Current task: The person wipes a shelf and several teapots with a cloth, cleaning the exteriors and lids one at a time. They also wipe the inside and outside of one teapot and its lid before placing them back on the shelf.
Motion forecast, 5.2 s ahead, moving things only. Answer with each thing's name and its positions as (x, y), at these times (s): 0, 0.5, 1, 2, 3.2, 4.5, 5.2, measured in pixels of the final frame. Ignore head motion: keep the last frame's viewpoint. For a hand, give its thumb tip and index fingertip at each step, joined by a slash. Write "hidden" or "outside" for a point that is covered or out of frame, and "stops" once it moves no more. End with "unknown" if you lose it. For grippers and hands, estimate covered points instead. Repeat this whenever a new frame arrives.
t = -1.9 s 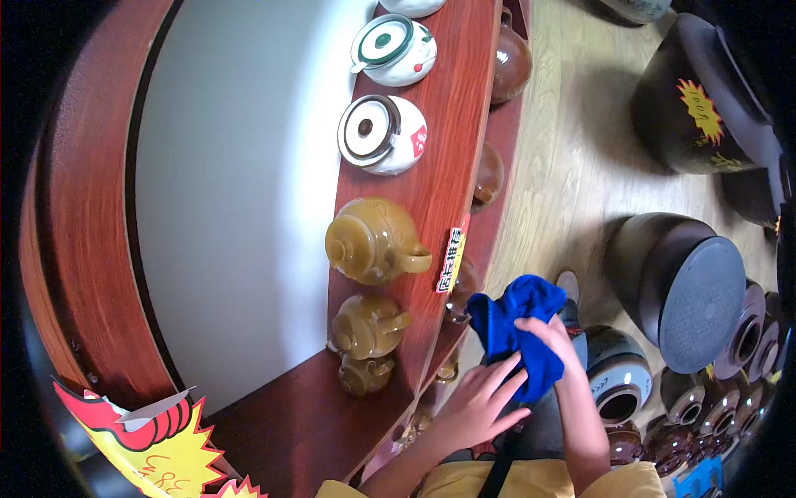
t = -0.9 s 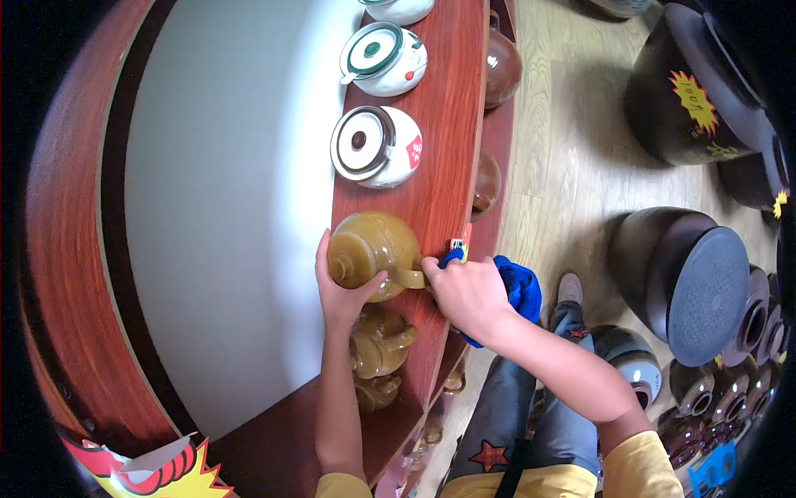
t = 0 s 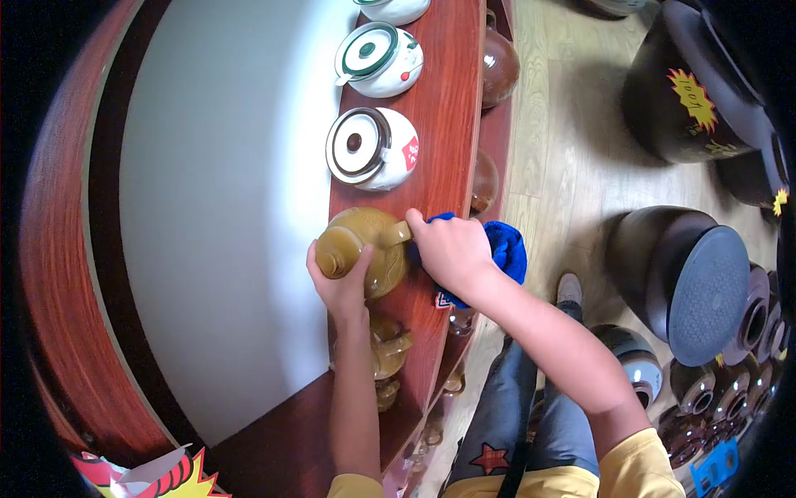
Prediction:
blue cloth: (500, 251) (503, 253) (501, 293) (551, 386) (460, 409) stops
left hand: (371, 250)/(321, 238) (367, 248)/(317, 235) (364, 253)/(307, 247) (345, 395)/(335, 392) (424, 435)/(417, 429) (418, 436)/(416, 435) (424, 443)/(424, 444)
right hand: (428, 236)/(426, 226) (423, 236)/(424, 226) (489, 250)/(496, 224) (553, 357)/(557, 343) (446, 409)/(437, 391) (434, 415)/(418, 400) (425, 412)/(411, 402)

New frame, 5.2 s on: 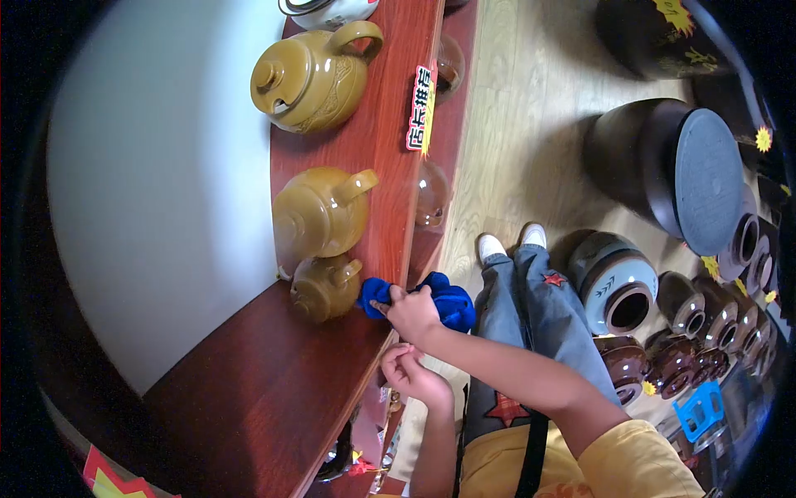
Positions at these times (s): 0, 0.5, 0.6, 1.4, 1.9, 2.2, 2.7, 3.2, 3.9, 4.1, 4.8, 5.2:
blue cloth: (438, 304) (454, 263) (450, 256) (447, 244) (499, 301) (504, 296) (494, 267) (404, 211) (407, 240) (391, 201) (397, 257) (374, 197)
left hand: (402, 349)/(403, 349) (405, 353)/(404, 354) (408, 353)/(407, 354) (393, 338)/(391, 342) (415, 266)/(421, 252) (455, 270)/(448, 262) (370, 233)/(354, 220) (293, 221)/(279, 212) (292, 224)/(280, 212) (292, 225)/(280, 214) (288, 238)/(256, 225) (324, 233)/(271, 235)
right hand: (399, 311)/(380, 302) (431, 279)/(404, 267) (432, 270)/(401, 254) (445, 259)/(421, 225) (514, 279)/(472, 274) (516, 283)/(480, 283) (488, 259)/(463, 237) (354, 236)/(334, 182) (389, 261)/(391, 196) (350, 245)/(335, 190) (384, 254)/(368, 206) (309, 238)/(284, 202)

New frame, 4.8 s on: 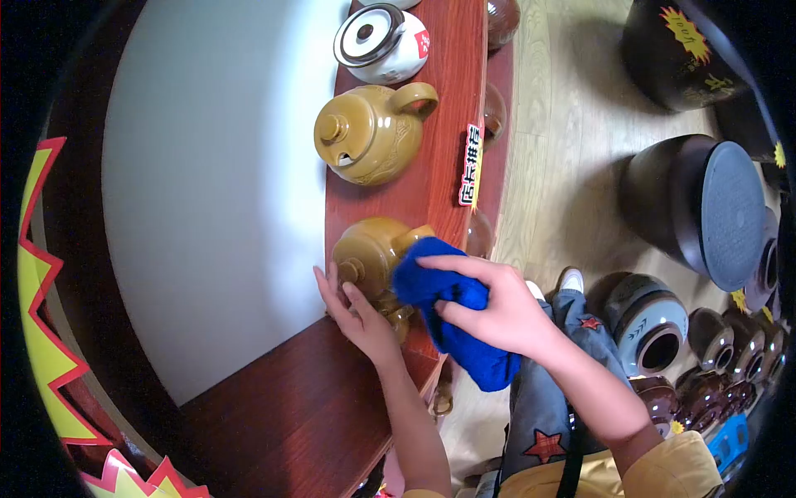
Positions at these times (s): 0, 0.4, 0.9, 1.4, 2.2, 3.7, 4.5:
blue cloth: (454, 309) (431, 252) (396, 298) (481, 350) (568, 307) (455, 331) (391, 285)
left hand: (349, 283)/(319, 268) (382, 280)/(331, 277) (373, 287)/(337, 273) (395, 335)/(386, 316) (537, 317)/(517, 294) (410, 374)/(369, 364) (367, 312)/(352, 304)
right hand: (443, 307)/(429, 263) (370, 285)/(348, 251) (409, 330)/(380, 297) (494, 355)/(458, 307) (593, 333)/(580, 258) (496, 304)/(503, 269) (397, 302)/(374, 286)

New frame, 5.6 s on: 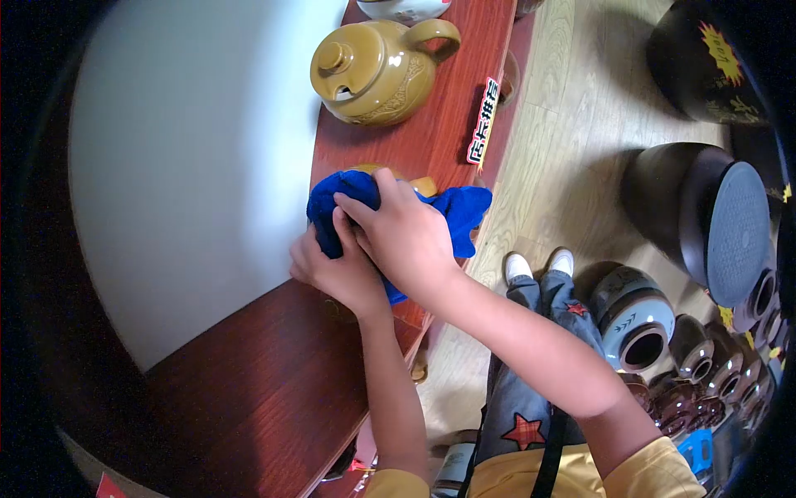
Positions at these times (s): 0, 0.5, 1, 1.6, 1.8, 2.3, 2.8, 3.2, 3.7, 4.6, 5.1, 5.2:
blue cloth: (361, 212) (376, 228) (380, 237) (371, 240) (391, 266) (478, 277) (525, 272) (481, 297) (456, 263) (502, 240) (501, 218) (498, 191)
left hand: (338, 213)/(322, 224) (351, 248)/(330, 251) (345, 250)/(327, 257) (327, 269)/(311, 274) (375, 308)/(353, 321) (460, 316)/(428, 297) (465, 339)/(451, 334) (404, 321)/(394, 299) (390, 185)/(386, 167) (397, 182)/(396, 165) (342, 197)/(320, 188) (342, 195)/(325, 188)
right hand: (362, 227)/(345, 197) (369, 245)/(349, 198) (375, 254)/(362, 229) (369, 258)/(367, 210) (399, 282)/(398, 232) (525, 273)/(510, 266) (555, 311)/(539, 266) (472, 334)/(467, 278) (426, 244)/(431, 201) (444, 273)/(437, 229) (444, 214)/(444, 169) (440, 200)/(431, 158)

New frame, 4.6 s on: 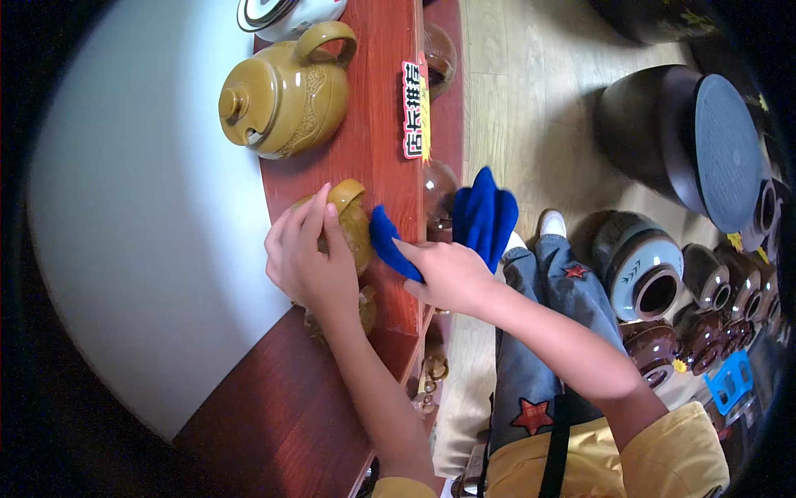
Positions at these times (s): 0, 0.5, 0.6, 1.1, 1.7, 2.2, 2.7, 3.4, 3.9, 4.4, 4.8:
blue cloth: (466, 230) (453, 211) (445, 182) (453, 221) (448, 231) (412, 351) (441, 363) (209, 280) (251, 190) (274, 221) (287, 287)
left hand: (331, 208)/(325, 190) (285, 238)/(264, 235) (285, 236)/(270, 232) (279, 237)/(268, 231) (279, 244)/(260, 241) (432, 404)/(364, 339) (381, 384)/(424, 347) (208, 274)/(168, 282) (265, 184)/(235, 148) (292, 249)/(270, 220) (286, 298)/(285, 270)
right hand: (413, 283)/(395, 238) (391, 225)/(378, 178) (386, 209)/(364, 169) (402, 249)/(387, 228) (426, 210)/(414, 203) (455, 352)/(433, 268) (465, 479)/(448, 481) (303, 315)/(274, 246) (319, 304)/(275, 236) stops

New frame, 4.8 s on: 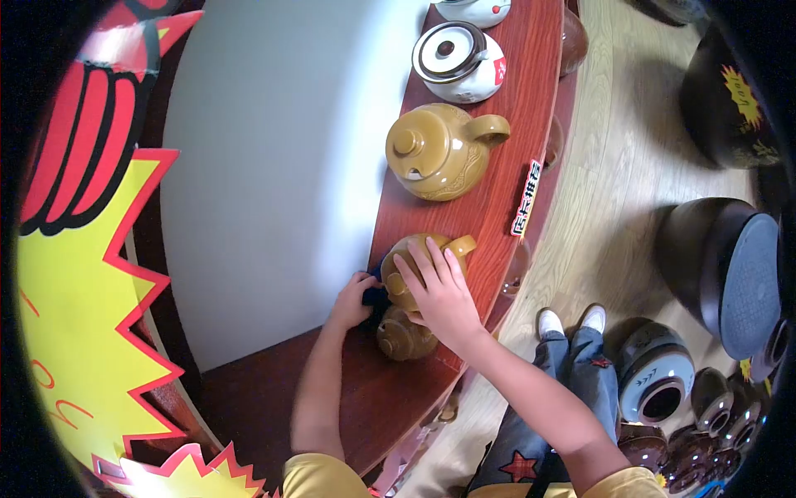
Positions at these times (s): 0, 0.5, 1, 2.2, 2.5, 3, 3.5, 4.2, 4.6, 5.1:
blue cloth: (374, 294) (390, 214) (373, 270) (378, 299) (378, 299) (378, 299) (378, 299) (385, 295) (391, 288) (402, 288)
medium mustard-yellow teapot: (420, 268) (420, 268) (420, 268) (416, 266) (390, 245) (378, 229) stops
left hand: (367, 301)/(376, 279) (380, 228)/(374, 189) (368, 288)/(373, 258) (399, 227)/(406, 228) (375, 208)/(388, 215) (348, 199)/(365, 206) (344, 206)/(364, 217) (373, 271)/(345, 266) (395, 291)/(369, 279) (404, 290)/(378, 286)

